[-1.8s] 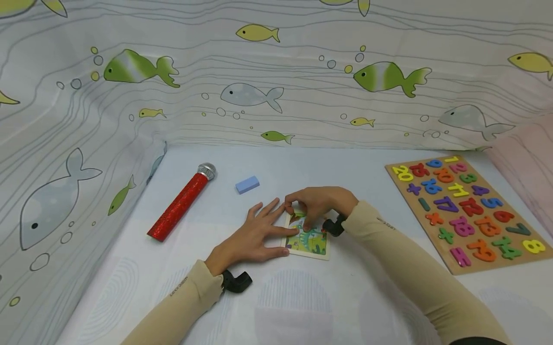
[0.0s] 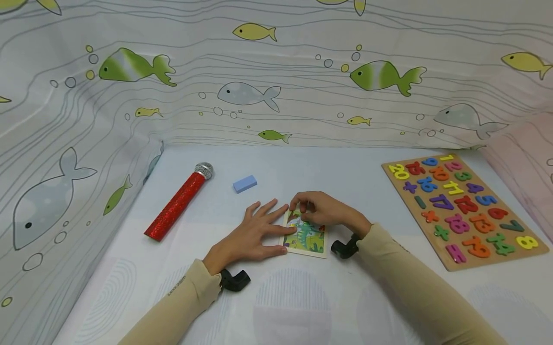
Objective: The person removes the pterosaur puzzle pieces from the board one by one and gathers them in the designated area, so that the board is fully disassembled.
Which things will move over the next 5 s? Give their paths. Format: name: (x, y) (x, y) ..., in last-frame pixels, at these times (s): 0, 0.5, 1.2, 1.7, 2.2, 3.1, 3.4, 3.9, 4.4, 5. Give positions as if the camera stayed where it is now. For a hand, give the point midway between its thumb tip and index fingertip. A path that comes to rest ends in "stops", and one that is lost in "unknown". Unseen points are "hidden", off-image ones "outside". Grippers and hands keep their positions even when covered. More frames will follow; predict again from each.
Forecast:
green and brown corner puzzle piece: (294, 216) (294, 215) (308, 188) (310, 183) (311, 183) (306, 174) stops
right hand: (292, 216) (290, 214) (305, 185) (306, 179) (304, 185) (300, 177) (301, 173) (302, 167) (303, 181) (299, 221)

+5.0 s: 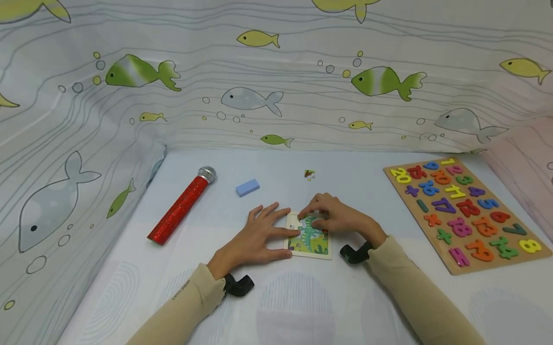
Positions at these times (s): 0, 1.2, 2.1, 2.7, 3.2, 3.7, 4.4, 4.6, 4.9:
teal and white edge puzzle piece: (308, 220) (308, 220) (309, 219) (309, 219) (310, 220) (316, 209) (326, 179) (327, 177) (326, 175)
right hand: (301, 224) (302, 224) (304, 221) (304, 220) (304, 219) (312, 204) (322, 175) stops

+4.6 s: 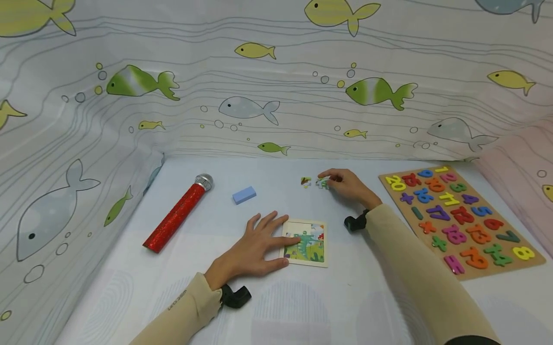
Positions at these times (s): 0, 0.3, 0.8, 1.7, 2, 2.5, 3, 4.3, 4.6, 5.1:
right hand: (319, 180) (319, 180) (318, 184) (318, 183) (320, 178) (315, 205) (307, 232) (305, 225) stops

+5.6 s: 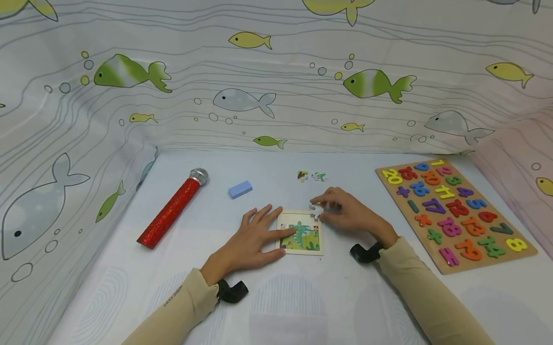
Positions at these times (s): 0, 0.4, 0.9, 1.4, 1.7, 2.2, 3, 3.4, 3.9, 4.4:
pale blue and red corner puzzle piece: (316, 211) (332, 200) (337, 192) (341, 182) (340, 180) stops
right hand: (311, 211) (327, 200) (333, 192) (336, 182) (335, 180) (333, 179) (333, 176) (338, 168) (308, 201) (290, 227)

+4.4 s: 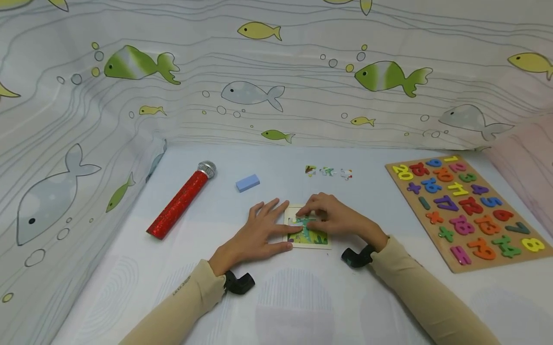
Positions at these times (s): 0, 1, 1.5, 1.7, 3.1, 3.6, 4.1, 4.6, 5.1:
pale blue and green edge puzzle piece: hidden (294, 225) (294, 225) (294, 225) (295, 225) (295, 224) (300, 213) (312, 190) (311, 185)
left hand: (291, 238) (287, 223) unknown
right hand: (298, 223) (295, 224) (295, 225) (295, 225) (293, 224) (293, 222) (300, 210) (311, 188) (311, 185)

